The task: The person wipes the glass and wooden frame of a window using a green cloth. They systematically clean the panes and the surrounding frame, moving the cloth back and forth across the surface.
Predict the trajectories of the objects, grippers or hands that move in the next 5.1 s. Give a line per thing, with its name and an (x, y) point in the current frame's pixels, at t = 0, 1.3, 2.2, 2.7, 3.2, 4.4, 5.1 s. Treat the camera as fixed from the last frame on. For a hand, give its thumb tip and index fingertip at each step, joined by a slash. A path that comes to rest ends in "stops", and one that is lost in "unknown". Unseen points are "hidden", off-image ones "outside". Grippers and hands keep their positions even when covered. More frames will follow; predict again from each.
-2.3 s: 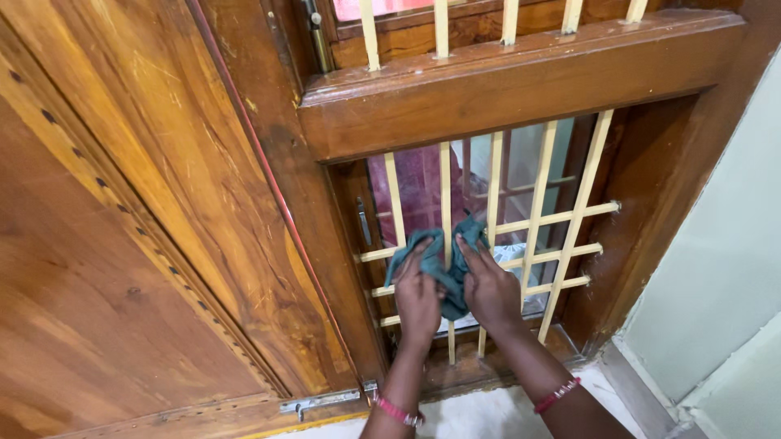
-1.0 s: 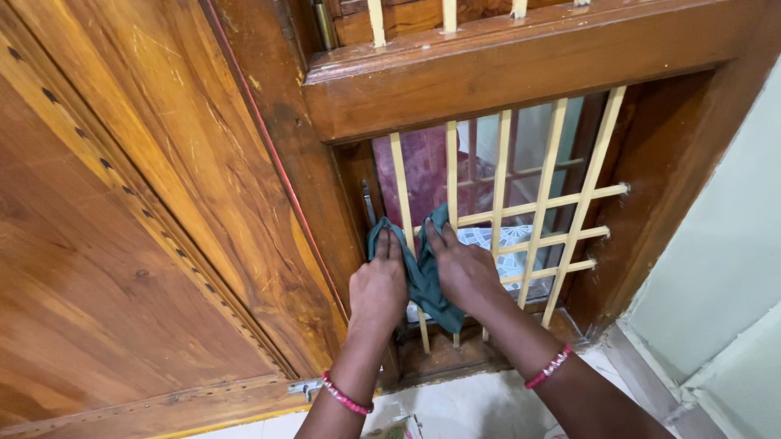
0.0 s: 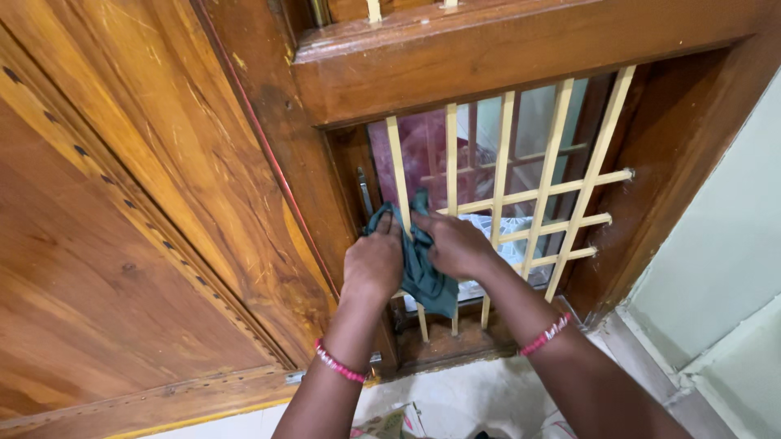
green cloth: (419, 260) (417, 258) (416, 260) (451, 297) (493, 300) (546, 307) (531, 366)
left hand: (385, 251)/(390, 216) (384, 255)/(382, 220) (387, 245)/(381, 223) (407, 305)/(407, 287) (402, 301)/(392, 302) (474, 302)/(482, 301) (562, 292)/(572, 294)
right hand: (441, 249)/(415, 212) (441, 234)/(432, 204) (443, 238)/(429, 203) (512, 285)/(500, 268) (613, 251)/(618, 246) (693, 274)/(673, 248) (564, 333)/(619, 233)

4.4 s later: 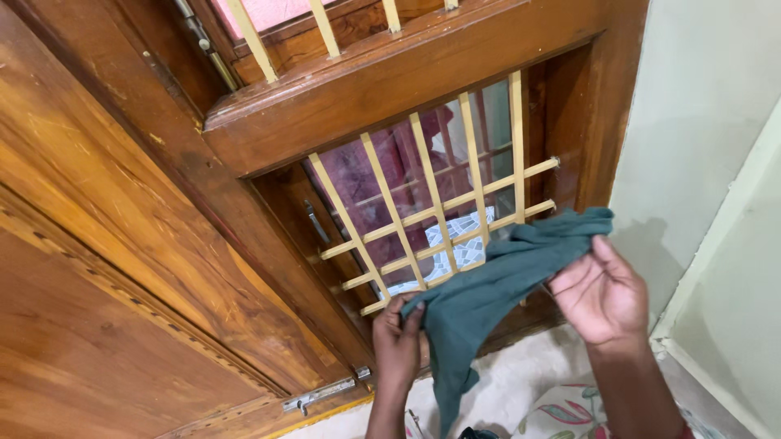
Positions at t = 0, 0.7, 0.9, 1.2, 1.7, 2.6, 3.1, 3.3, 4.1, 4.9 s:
green cloth: (482, 293) (467, 347) (467, 372) (474, 333) (443, 310) (364, 257) (374, 264) (362, 253) (361, 267) (359, 272)
left hand: (422, 299)/(429, 297) (484, 277)/(495, 278) (487, 278)/(492, 275) (453, 319)/(440, 287) (351, 300)/(338, 299) (362, 264)/(363, 254) (375, 281)/(372, 267) (371, 274)/(361, 251) (373, 284)/(364, 267) (370, 292)/(365, 272)
right hand: (597, 242)/(578, 221) (487, 313)/(519, 218) (473, 350)/(466, 282) (487, 311)/(480, 306) (497, 303)/(501, 282) (382, 261)/(379, 239) (394, 271)/(392, 251) (379, 273)/(385, 237) (375, 280)/(376, 254) (381, 280)/(379, 254)

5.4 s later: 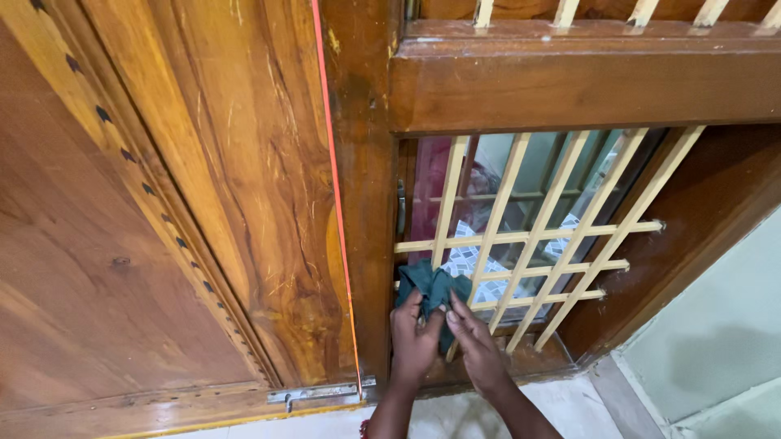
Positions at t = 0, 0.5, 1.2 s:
left hand: (439, 310)/(441, 290) (454, 314)/(451, 292) (434, 308)/(429, 297)
right hand: (451, 310)/(448, 286) (463, 308)/(459, 293) (443, 307)/(453, 269)

